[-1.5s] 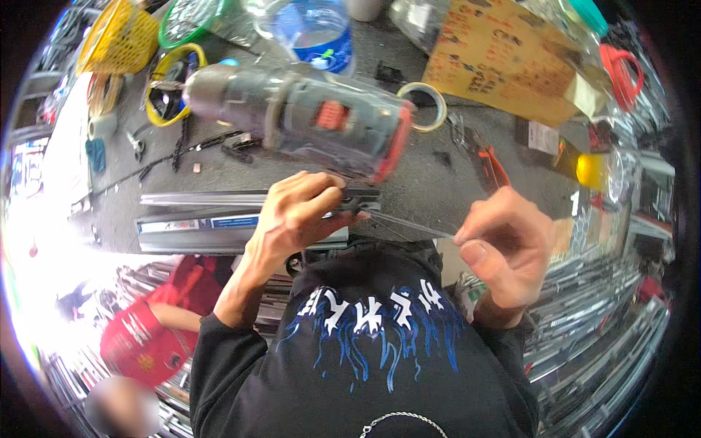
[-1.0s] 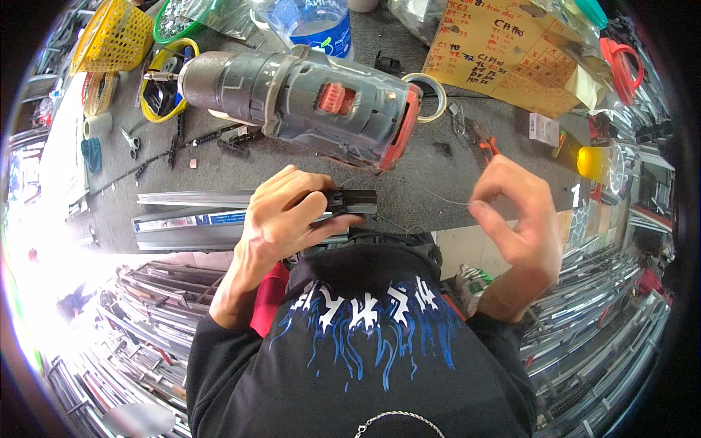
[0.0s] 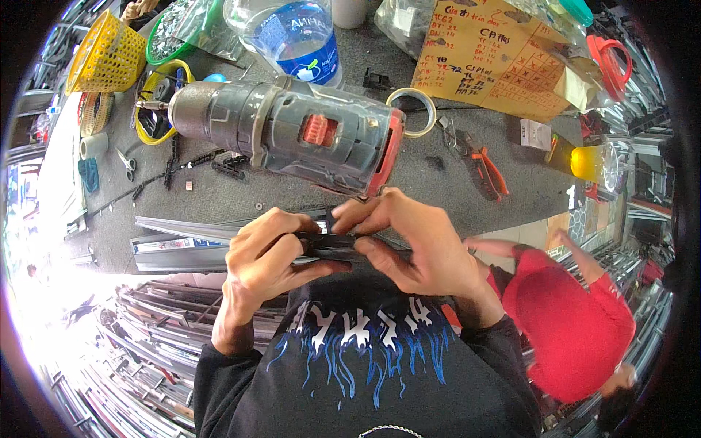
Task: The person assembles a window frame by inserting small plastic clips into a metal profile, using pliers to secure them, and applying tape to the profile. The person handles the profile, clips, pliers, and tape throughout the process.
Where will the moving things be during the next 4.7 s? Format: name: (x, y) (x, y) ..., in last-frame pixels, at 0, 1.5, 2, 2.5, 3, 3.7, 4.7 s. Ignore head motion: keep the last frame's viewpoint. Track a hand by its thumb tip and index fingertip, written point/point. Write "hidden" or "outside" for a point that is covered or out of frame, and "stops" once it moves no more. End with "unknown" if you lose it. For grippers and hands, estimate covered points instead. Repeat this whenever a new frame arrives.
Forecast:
long gray metal profile: (225, 231) (217, 234) (212, 236) (212, 242) (215, 245) (222, 252) (229, 246)
black plastic end clip: (350, 245) (341, 270) (349, 269) (348, 291) (345, 298) (345, 315) (341, 309)
left hand: (336, 264)/(294, 253) (310, 297)/(257, 266) (317, 297)/(267, 266) (332, 304)/(322, 248) (337, 312)/(320, 255) (340, 321)/(321, 275) (341, 316)/(323, 268)
right hand: (353, 251)/(359, 231) (329, 313)/(351, 251) (327, 310)/(366, 255) (353, 315)/(372, 284) (360, 321)/(371, 295) (362, 339)/(365, 311) (355, 330)/(364, 308)

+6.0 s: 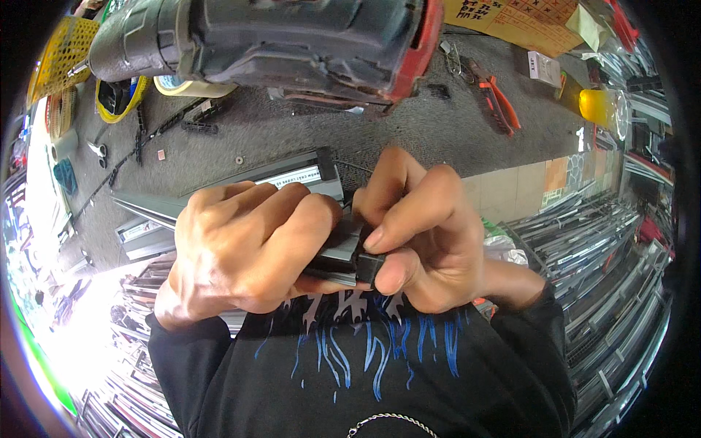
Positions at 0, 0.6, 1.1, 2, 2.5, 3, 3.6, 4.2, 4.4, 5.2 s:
long gray metal profile: (173, 212) (173, 221) (175, 219) (186, 223) (199, 234) (197, 233) (185, 222) (201, 225) (199, 226) (191, 203)
black plastic end clip: (369, 266) (361, 289) (359, 281) (354, 279) (357, 295) (359, 301) (350, 284) (357, 270) (357, 270) (350, 228)
left hand: (353, 269)/(310, 212) (346, 281)/(316, 230) (352, 273)/(316, 219) (322, 283)/(319, 236) (330, 283)/(327, 256) (323, 292)/(325, 261) (332, 279)/(321, 249) (379, 313)/(346, 232) (382, 306)/(342, 225) (360, 285)/(337, 194)
right hand: (374, 319)/(363, 242) (348, 335)/(353, 279) (351, 330)/(354, 276) (355, 285)/(346, 297) (353, 310)/(366, 302) (369, 315)/(353, 314) (354, 308)/(352, 292) (353, 268)/(360, 294) (348, 272)/(356, 290) (354, 220)/(363, 275)

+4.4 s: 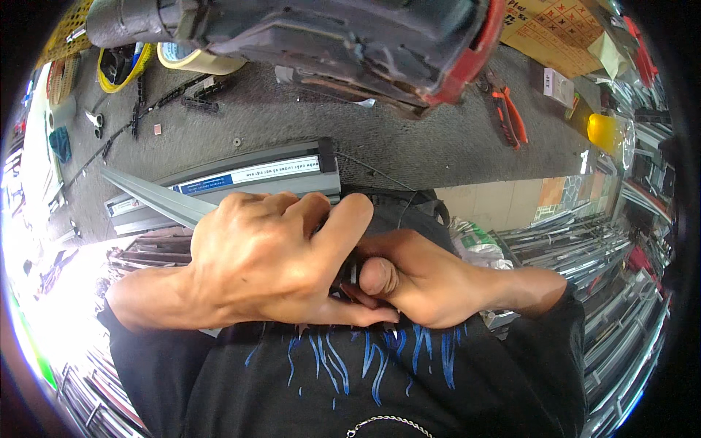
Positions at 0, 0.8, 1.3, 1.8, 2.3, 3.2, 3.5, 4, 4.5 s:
long gray metal profile: (188, 210) (181, 186) (159, 175) (163, 188) (163, 188) (189, 202) (191, 201) (185, 195) (183, 183)
black plastic end clip: (350, 272) (350, 228) (346, 221) (354, 247) (349, 238) (368, 260) (366, 265) (364, 265) (369, 245)
left hand: (371, 310)/(340, 223) (351, 286)/(339, 190) (306, 236)/(349, 157) (339, 277)/(316, 203) (336, 273)/(310, 208) (354, 284)/(324, 229) (346, 275)/(326, 228) (332, 258)/(327, 219) (364, 276)/(333, 209)
right hand: (343, 275)/(346, 290) (356, 223)/(356, 277) (356, 224)/(354, 270) (370, 288)/(319, 177) (335, 276)/(375, 258) (346, 275)/(375, 264) (342, 271)/(359, 263) (344, 312)/(352, 250) (360, 312)/(383, 238)

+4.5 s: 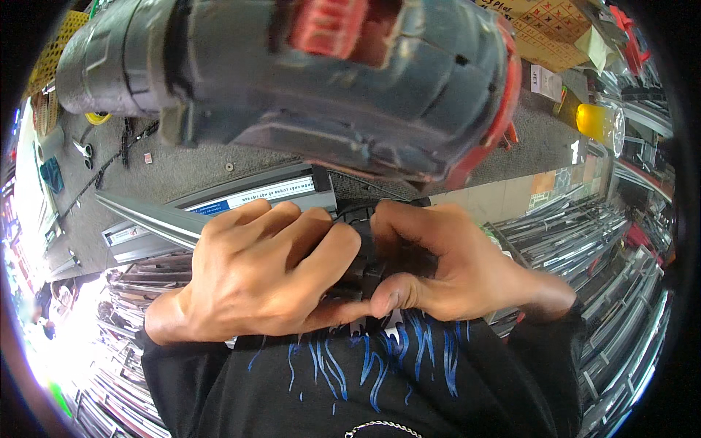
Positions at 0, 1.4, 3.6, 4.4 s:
long gray metal profile: (184, 228) (183, 240) (288, 213) (311, 219)
black plastic end clip: (371, 272) (365, 299) (412, 183) (437, 211)
orange-handled pliers: hidden hidden (486, 230) (533, 219)
left hand: (368, 297)/(334, 239) (347, 287)/(318, 255) (390, 177)/(393, 177) (412, 227)/(423, 186)
right hand: (369, 338)/(384, 260) (342, 335)/(342, 273) (432, 252)/(440, 209) (488, 242)/(494, 213)

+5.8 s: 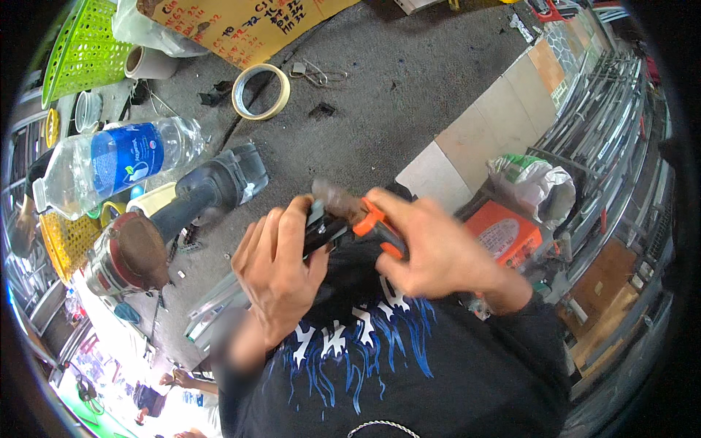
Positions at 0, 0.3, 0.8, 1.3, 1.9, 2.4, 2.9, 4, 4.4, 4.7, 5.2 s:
long gray metal profile: (237, 280) (215, 279) (214, 272) (211, 282) (214, 275) (211, 271) (211, 283) (165, 325) (188, 301) (167, 332) (167, 355)
black plastic end clip: (337, 219) (336, 210) (339, 207) (340, 205) (349, 188) (351, 153) (370, 160) (299, 173) (318, 148) hidden hidden
orange-handled pliers: (370, 221) (368, 214) (466, 166) (399, 212) (401, 143) (397, 85) stops
thin gray cord: hidden hidden hidden hidden hidden hidden (399, 139) (347, 190) (276, 265) (235, 310) (191, 361)
left hand: (321, 236)/(302, 198) (316, 233)/(296, 195) (319, 226)/(296, 188) (315, 229)/(298, 188) (332, 213)/(316, 176) (329, 192)/(312, 168) (306, 230)/(295, 201) (238, 254)/(220, 244) (185, 311)/(172, 306) (189, 311)/(179, 305) (187, 301)/(183, 296)
right hand: (393, 234)/(386, 201) (399, 220)/(379, 172) (413, 202)/(424, 179) (392, 223)/(383, 187) (394, 173)/(398, 137) (352, 158)/(332, 148) (377, 141)/(387, 138) (308, 211)/(319, 203) (205, 306)/(205, 297) (102, 256)/(101, 244) (92, 146)/(92, 138)

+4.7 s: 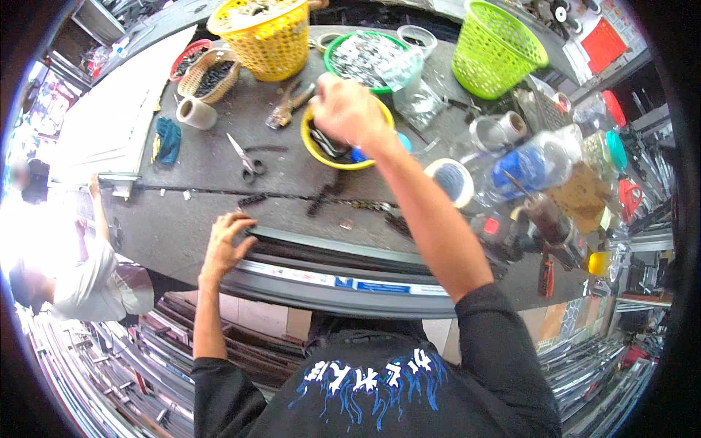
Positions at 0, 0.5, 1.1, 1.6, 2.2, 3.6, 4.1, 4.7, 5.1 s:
long gray metal profile: (356, 257) (257, 260) stops
thin gray cord: (314, 294) (174, 267) (174, 267) (192, 260) (169, 289) (153, 301) (110, 320) (110, 315) (138, 275)
small silver metal clip: hidden hidden (246, 188) (216, 226) stops
left hand: (252, 239)/(252, 223) (267, 232)/(265, 223) (228, 237)/(229, 231) (189, 256)/(202, 259) (173, 275)/(195, 264) (170, 291)/(180, 274) (115, 330)/(114, 314) (87, 335)/(93, 313) (91, 330)/(91, 318)
right hand: (322, 102)/(330, 98) (386, 56)/(391, 53) (289, 171)/(295, 183) (256, 233)/(251, 218) (208, 277)/(207, 270) (184, 289)/(193, 287) (190, 292)/(206, 296) (153, 309)/(127, 276) (150, 183)/(153, 165)

